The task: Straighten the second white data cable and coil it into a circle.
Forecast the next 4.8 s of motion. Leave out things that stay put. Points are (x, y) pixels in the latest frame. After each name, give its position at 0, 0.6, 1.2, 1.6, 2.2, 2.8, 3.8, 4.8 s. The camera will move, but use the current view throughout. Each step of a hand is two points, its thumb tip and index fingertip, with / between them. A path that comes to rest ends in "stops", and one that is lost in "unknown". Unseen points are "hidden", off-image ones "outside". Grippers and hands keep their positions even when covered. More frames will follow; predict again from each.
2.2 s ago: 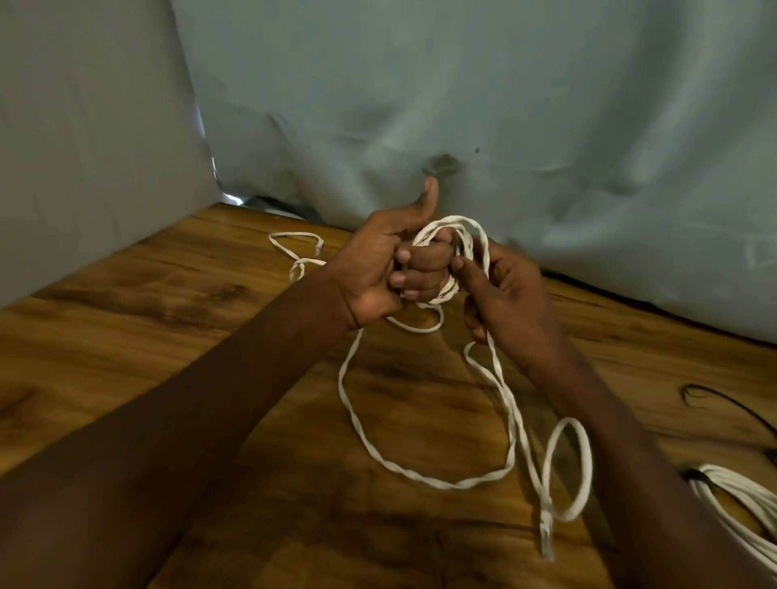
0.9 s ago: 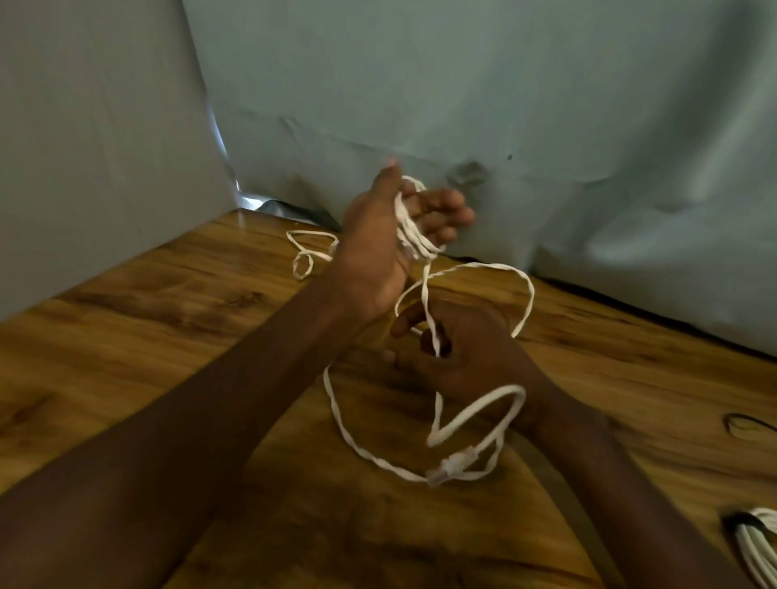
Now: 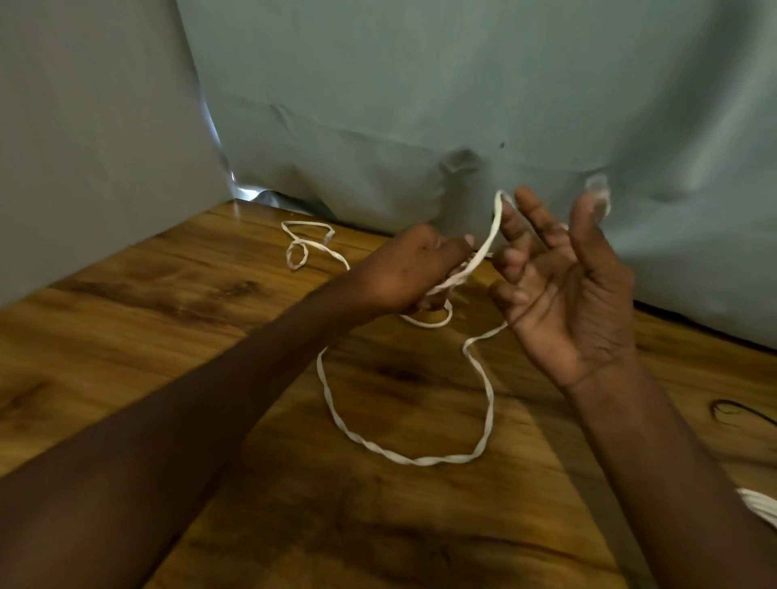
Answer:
white twisted data cable: (459, 274) (455, 242) (448, 254) (389, 198) (441, 270) (447, 287) (446, 258) (436, 249)
left hand: (470, 233)/(451, 286) (454, 188)/(443, 221) (444, 194)/(458, 236) (372, 156)/(378, 173) (465, 222)/(439, 281) (463, 221)/(438, 262) (433, 207)/(441, 246) (423, 204)/(427, 233)
right hand: (564, 206)/(509, 194) (522, 238)/(505, 259) (548, 235)/(533, 251) (422, 295)/(422, 291) (459, 259)/(463, 256) (478, 239)/(438, 248) (477, 260)/(448, 250) (440, 297)/(433, 270)

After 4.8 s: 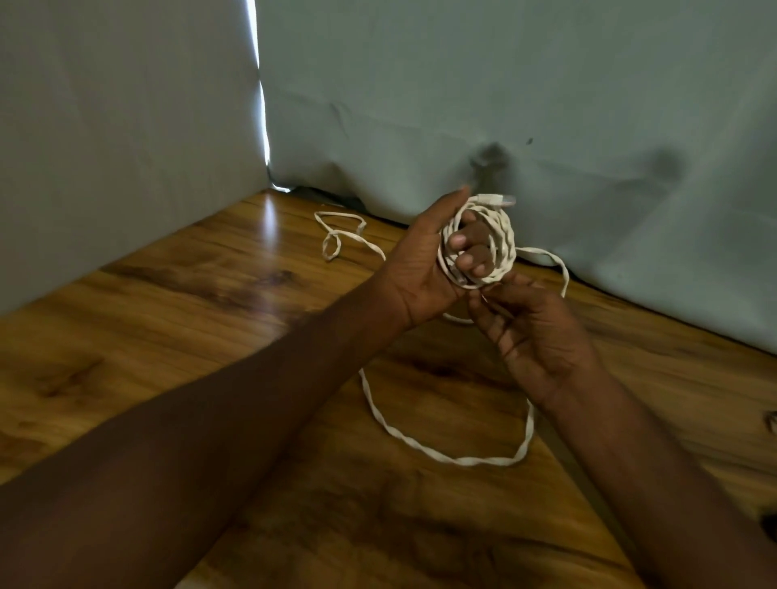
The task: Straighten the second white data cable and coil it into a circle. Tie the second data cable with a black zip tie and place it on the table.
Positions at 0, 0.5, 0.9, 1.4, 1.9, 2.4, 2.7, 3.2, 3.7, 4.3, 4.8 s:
white twisted data cable: (478, 243) (476, 244) (482, 248) (497, 289) (489, 277) (496, 279) (504, 281) (504, 285) (521, 304) (591, 334) outside
left hand: (466, 197)/(471, 226) (462, 194)/(468, 224) (472, 202)/(470, 232) (509, 244)/(497, 287) (489, 230)/(483, 260) (507, 233)/(506, 268) (507, 231)/(489, 245) (512, 236)/(518, 287) (523, 258)/(538, 300) (573, 269)/(576, 307) outside
right hand: (480, 293)/(473, 265) (478, 294)/(477, 274) (487, 292)/(483, 268) (542, 241)/(515, 259) (553, 237)/(512, 246) (538, 247)/(521, 252) (542, 245)/(525, 255) (543, 258)/(536, 257) (549, 262)/(533, 270) (732, 340)/(630, 317) outside

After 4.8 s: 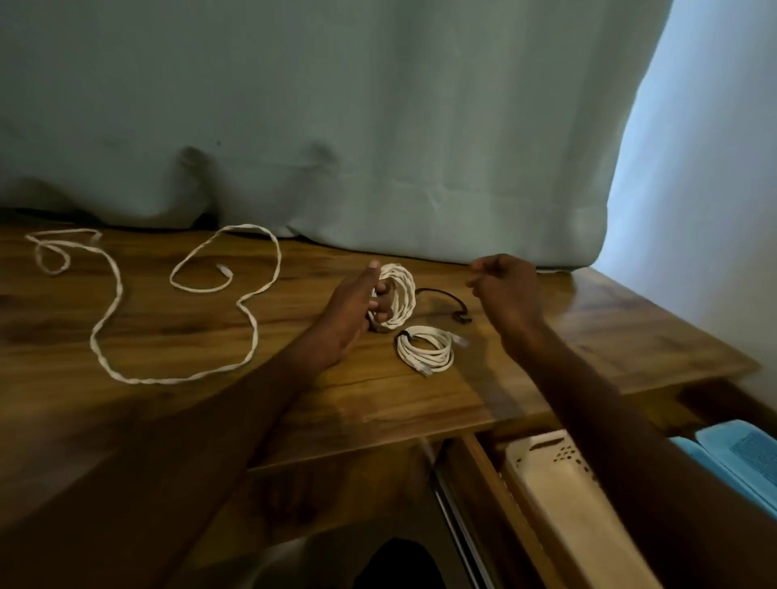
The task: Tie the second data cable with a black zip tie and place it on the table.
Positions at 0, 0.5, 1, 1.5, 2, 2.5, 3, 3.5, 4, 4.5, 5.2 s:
white twisted data cable: (393, 296) (388, 299) (389, 300) (380, 297) (168, 233) (116, 233) (110, 233) (144, 241) (135, 229) (83, 241) (77, 246)
black zip tie: (448, 295) (448, 295) (447, 297) (467, 269) (218, 213) (142, 229) (128, 237) (137, 248) (110, 211) (79, 227) (101, 226)
left hand: (376, 262)/(379, 289) (374, 266)/(386, 277) (377, 266)/(376, 286) (364, 263)/(363, 284) (132, 195)/(145, 225) (70, 203)/(77, 219) (54, 200)/(71, 218) (122, 212)/(126, 224) (111, 203)/(120, 224) (36, 191)/(57, 220) (33, 199)/(53, 219)
right hand: (474, 282)/(467, 270) (459, 299)/(467, 299) (450, 305)/(460, 306) (471, 287)/(468, 284) (227, 233)/(220, 226) (167, 244)/(163, 243) (137, 244)/(141, 257) (136, 243)/(129, 244) (128, 234)/(114, 242) (116, 234)/(105, 227) (161, 211)/(155, 212)

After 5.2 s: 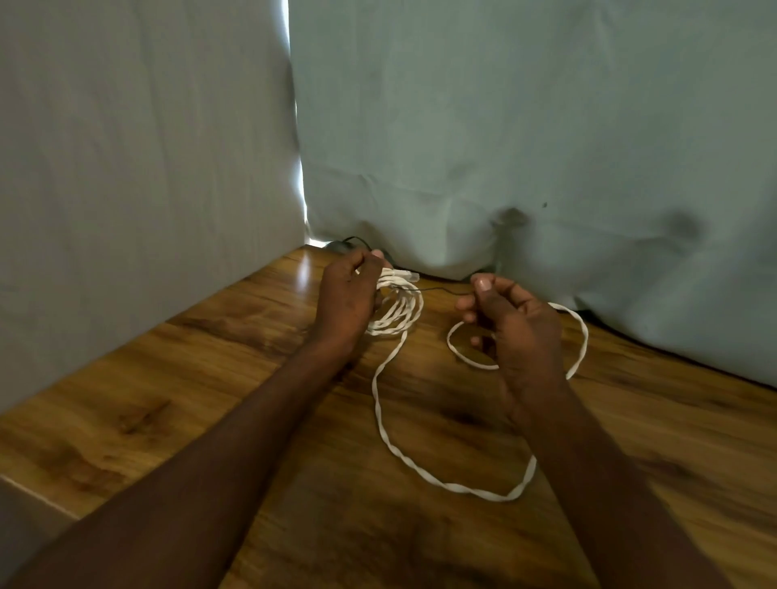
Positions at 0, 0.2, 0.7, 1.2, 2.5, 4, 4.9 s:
white twisted data cable: (395, 301) (392, 302) (397, 305) (402, 311) (430, 343) (432, 354) (433, 324)
black zip tie: (419, 287) (425, 286) (438, 299) (435, 315) (435, 352) (442, 370) (479, 297)
left hand: (377, 253)/(387, 274) (372, 256)/(385, 274) (380, 262)/(398, 268) (386, 267)/(405, 272) (445, 302)/(454, 312) (446, 304)/(456, 324) (430, 274)/(438, 294)
right hand: (480, 283)/(472, 281) (501, 273)/(496, 269) (506, 273)/(506, 270) (507, 298)/(492, 292) (463, 297)/(470, 284) (460, 303)/(459, 298) (539, 268)/(567, 250)

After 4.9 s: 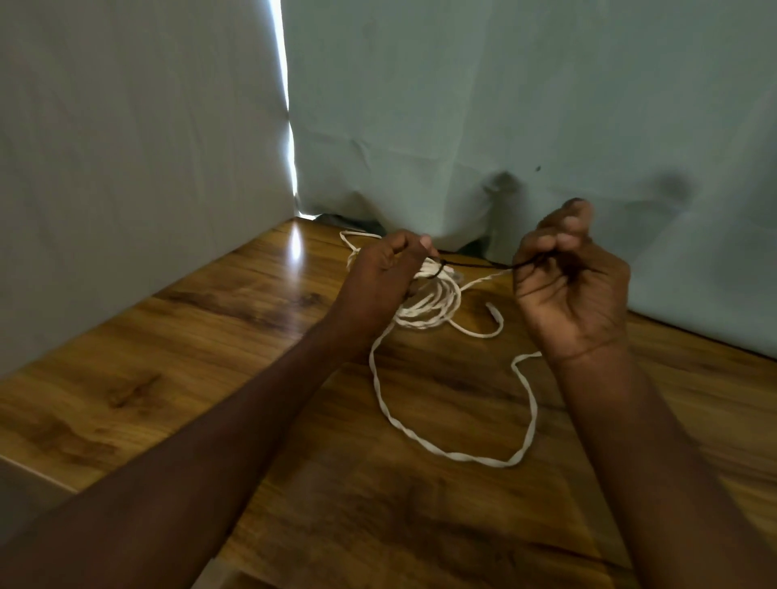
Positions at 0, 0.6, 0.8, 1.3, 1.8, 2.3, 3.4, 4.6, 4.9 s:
white twisted data cable: (427, 293) (433, 276) (433, 281) (423, 283) (437, 268) (422, 269) (422, 269) (418, 263) (409, 265)
black zip tie: (474, 264) (450, 254) (436, 258) (419, 269) (434, 247) (421, 259) (434, 246) (439, 250) (427, 259)
left hand: (423, 240)/(432, 262) (409, 253)/(430, 245) (415, 258)/(431, 246) (400, 252)/(408, 253) (418, 229)/(417, 239) (408, 245)/(408, 232) (406, 219)/(407, 227) (384, 226)/(409, 227) (390, 236)/(394, 232)
right hand: (536, 231)/(565, 211) (461, 268)/(455, 262) (448, 272)/(442, 258) (436, 276)/(429, 283) (452, 267)/(451, 273) (435, 271)/(431, 279) (462, 265)/(458, 269) (397, 287)/(437, 242) (421, 262)/(441, 258)

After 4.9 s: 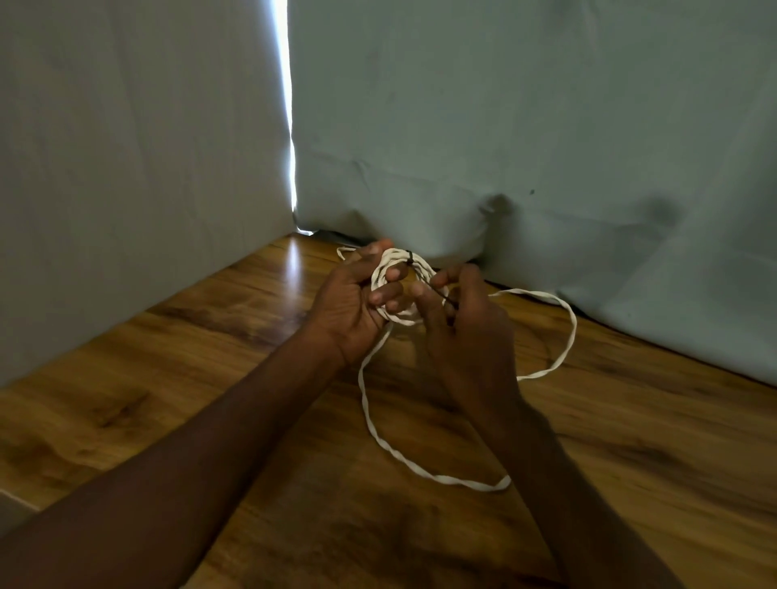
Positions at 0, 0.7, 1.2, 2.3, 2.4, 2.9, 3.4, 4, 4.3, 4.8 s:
white twisted data cable: (404, 285) (410, 284) (413, 298) (455, 347) (458, 348) (467, 347) (422, 304) (424, 316) (421, 322) (444, 337)
black zip tie: (422, 281) (423, 263) (426, 276) (472, 318) (473, 318) (477, 314) (421, 304) (426, 310) (435, 307) (469, 292)
left hand: (386, 256)/(390, 253) (394, 253)/(398, 252) (403, 262)/(403, 254) (460, 313)/(477, 288) (456, 313)/(470, 299) (461, 309)/(480, 297) (415, 285)/(422, 269) (423, 290)/(428, 284) (418, 278)/(423, 280) (445, 312)/(446, 300)
right hand: (416, 284)/(437, 279) (445, 284)/(441, 284) (448, 274)/(449, 292) (471, 300)/(459, 301) (464, 303)/(454, 306) (460, 301)/(460, 313) (433, 289)/(435, 277) (438, 301)/(439, 280) (447, 286)/(437, 282) (475, 280)/(469, 290)

